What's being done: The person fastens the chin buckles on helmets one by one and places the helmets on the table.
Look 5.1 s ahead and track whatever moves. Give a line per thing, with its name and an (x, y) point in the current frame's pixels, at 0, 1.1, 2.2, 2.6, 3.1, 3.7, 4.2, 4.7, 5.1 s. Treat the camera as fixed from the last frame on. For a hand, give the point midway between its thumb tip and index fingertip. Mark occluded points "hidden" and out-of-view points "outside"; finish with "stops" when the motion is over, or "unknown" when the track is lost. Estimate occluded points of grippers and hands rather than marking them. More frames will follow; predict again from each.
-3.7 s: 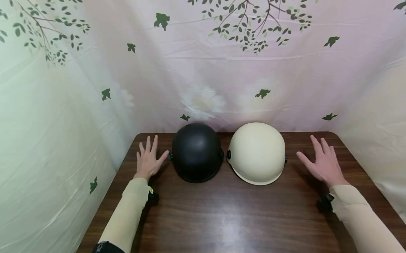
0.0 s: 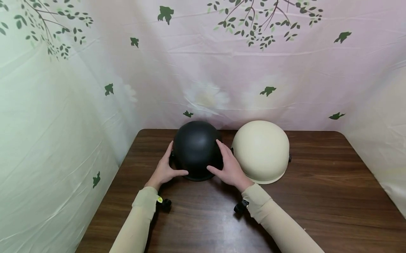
left hand: (182, 156) (182, 155) (180, 152) (179, 151) (180, 149) (181, 145) (183, 144) (180, 146) (172, 146)
right hand: (215, 154) (213, 155) (215, 155) (214, 154) (217, 153) (217, 152) (216, 151) (220, 146) (220, 147)

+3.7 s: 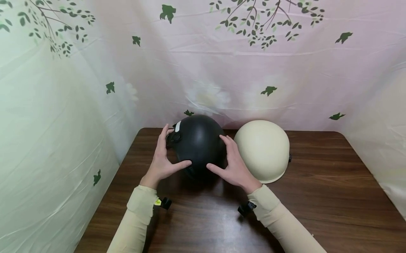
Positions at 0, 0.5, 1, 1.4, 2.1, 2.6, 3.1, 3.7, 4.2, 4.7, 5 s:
black helmet: (198, 145) (201, 147) (198, 144) (196, 147) (196, 150) (196, 151) (198, 155) stops
left hand: (182, 143) (184, 142) (181, 144) (173, 145) (169, 147) (175, 153) (176, 155) (177, 157) (177, 156) (176, 155) (174, 154)
right hand: (218, 150) (217, 150) (220, 145) (221, 146) (222, 152) (222, 154) (224, 158) (227, 162) (227, 153) (205, 147) (191, 144)

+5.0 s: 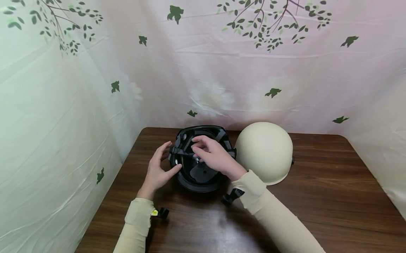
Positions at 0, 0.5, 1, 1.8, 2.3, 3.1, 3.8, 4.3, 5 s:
left hand: (178, 154) (176, 154) (176, 154) (176, 154) (176, 154) (171, 151) (170, 155) (173, 159) (170, 156)
right hand: (194, 144) (186, 143) (184, 143) (182, 154) (186, 154) (198, 148) (209, 145) (214, 144) (219, 145)

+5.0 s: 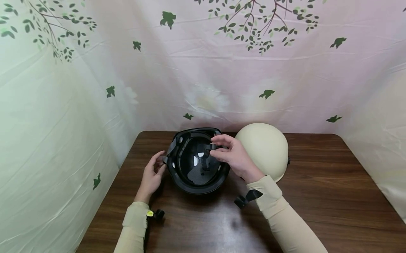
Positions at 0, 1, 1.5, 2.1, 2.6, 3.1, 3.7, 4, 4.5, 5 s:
left hand: (166, 159) (160, 152) (164, 147) (178, 145) (190, 151) (195, 150) (196, 151) stops
right hand: (214, 147) (214, 148) (213, 148) (214, 150) (213, 151) (211, 151) (213, 150) (211, 151) (209, 151) (207, 151)

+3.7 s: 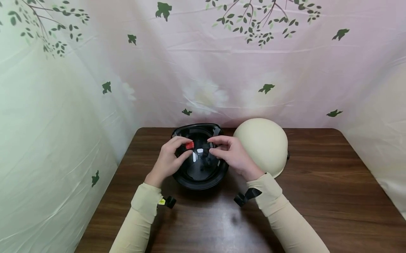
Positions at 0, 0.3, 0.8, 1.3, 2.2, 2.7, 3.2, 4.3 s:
right hand: (212, 146) (210, 147) (208, 147) (206, 147) (205, 147) (205, 147) (204, 148) (201, 150)

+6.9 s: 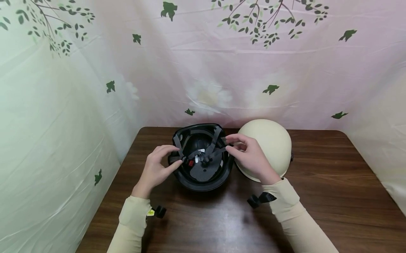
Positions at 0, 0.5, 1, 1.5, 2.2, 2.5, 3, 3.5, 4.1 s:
black helmet: (202, 157) (201, 157) (200, 159) (200, 156) (204, 155) (206, 153) (209, 153) stops
left hand: (182, 157) (176, 159) (174, 157) (176, 157) (181, 158) (185, 160) (192, 164) (193, 164) (202, 146)
right hand: (229, 143) (233, 148) (231, 152) (230, 151) (229, 148) (229, 147) (226, 148) stops

